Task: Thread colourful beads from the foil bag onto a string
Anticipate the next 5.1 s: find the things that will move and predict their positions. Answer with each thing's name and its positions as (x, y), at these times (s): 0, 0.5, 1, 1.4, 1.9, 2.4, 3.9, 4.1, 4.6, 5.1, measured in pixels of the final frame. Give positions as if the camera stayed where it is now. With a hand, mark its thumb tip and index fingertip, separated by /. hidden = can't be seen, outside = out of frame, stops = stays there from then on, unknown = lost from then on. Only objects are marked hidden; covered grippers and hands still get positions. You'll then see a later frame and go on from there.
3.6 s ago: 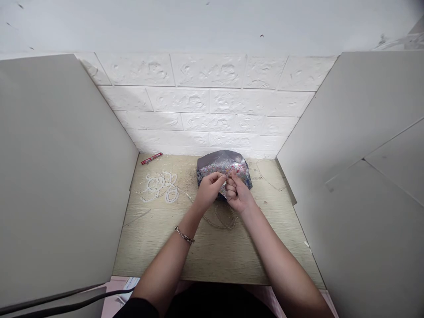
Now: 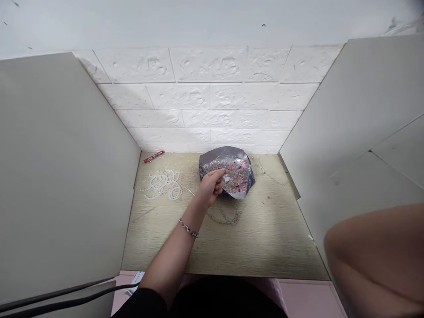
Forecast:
left hand: (226, 170)/(228, 173) (223, 169)/(226, 171) (227, 171)/(228, 175) (227, 170)/(229, 174) (229, 172)/(231, 176) (231, 174)/(232, 181) (227, 172)/(227, 171) stops

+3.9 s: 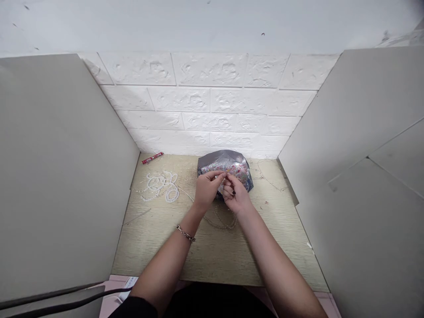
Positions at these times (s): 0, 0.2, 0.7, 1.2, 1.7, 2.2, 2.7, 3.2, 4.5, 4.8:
right hand: (227, 174)/(228, 178) (226, 173)/(226, 178) (228, 173)/(228, 174) (229, 172)/(228, 170) (229, 173)/(228, 171) (228, 173)/(228, 171) (228, 174)/(227, 172) (225, 177)/(223, 177) (234, 177)/(231, 170) (232, 175)/(238, 180)

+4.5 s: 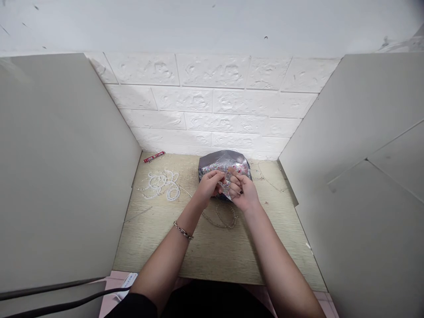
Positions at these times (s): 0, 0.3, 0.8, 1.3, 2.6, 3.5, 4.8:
right hand: (235, 176)/(232, 170) (233, 174)/(239, 180) (233, 174)/(231, 174) (232, 172)/(229, 171) (231, 172)/(226, 170) (227, 174)/(222, 171) (231, 176)/(225, 176)

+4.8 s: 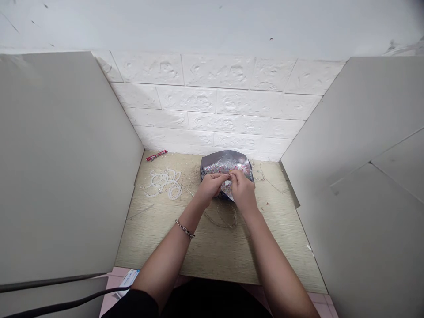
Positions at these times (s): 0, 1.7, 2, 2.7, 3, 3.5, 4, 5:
left hand: (229, 175)/(227, 183) (232, 176)/(234, 183) (230, 174)/(229, 181) (228, 171)/(227, 177) (231, 174)/(232, 177) (233, 178)/(237, 179) (231, 177)/(232, 176) (231, 179)/(231, 182)
right hand: (233, 176)/(228, 176) (239, 174)/(234, 174) (240, 171)/(232, 177) (232, 176)/(228, 176) (236, 172)/(228, 169) (236, 172)/(230, 167) (236, 172)/(231, 167) (234, 173)/(228, 168)

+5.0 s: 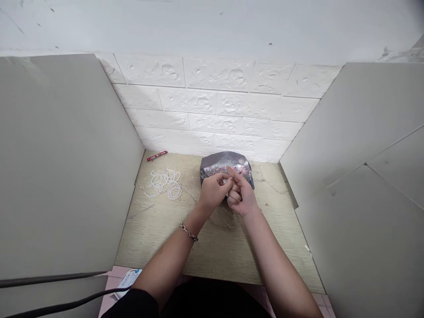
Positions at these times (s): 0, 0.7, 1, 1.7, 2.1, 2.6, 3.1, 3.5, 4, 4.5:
right hand: (234, 174)/(227, 168) (234, 175)/(228, 168) (233, 175)/(226, 169) (233, 174)/(226, 171) (234, 174)/(227, 170) (237, 172)/(230, 170) (235, 183)/(239, 171) (237, 180)/(241, 169) (234, 178)/(233, 168) (234, 177)/(233, 167)

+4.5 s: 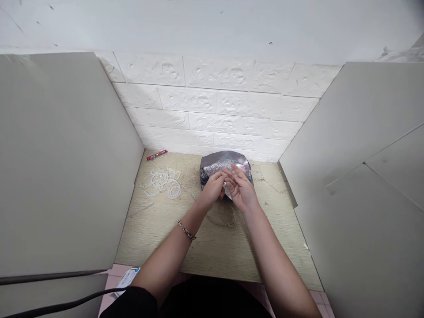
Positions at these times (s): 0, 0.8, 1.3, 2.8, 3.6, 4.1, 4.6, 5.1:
right hand: (234, 176)/(233, 166) (237, 172)/(231, 171) (238, 173)/(237, 174) (236, 172)/(234, 178) stops

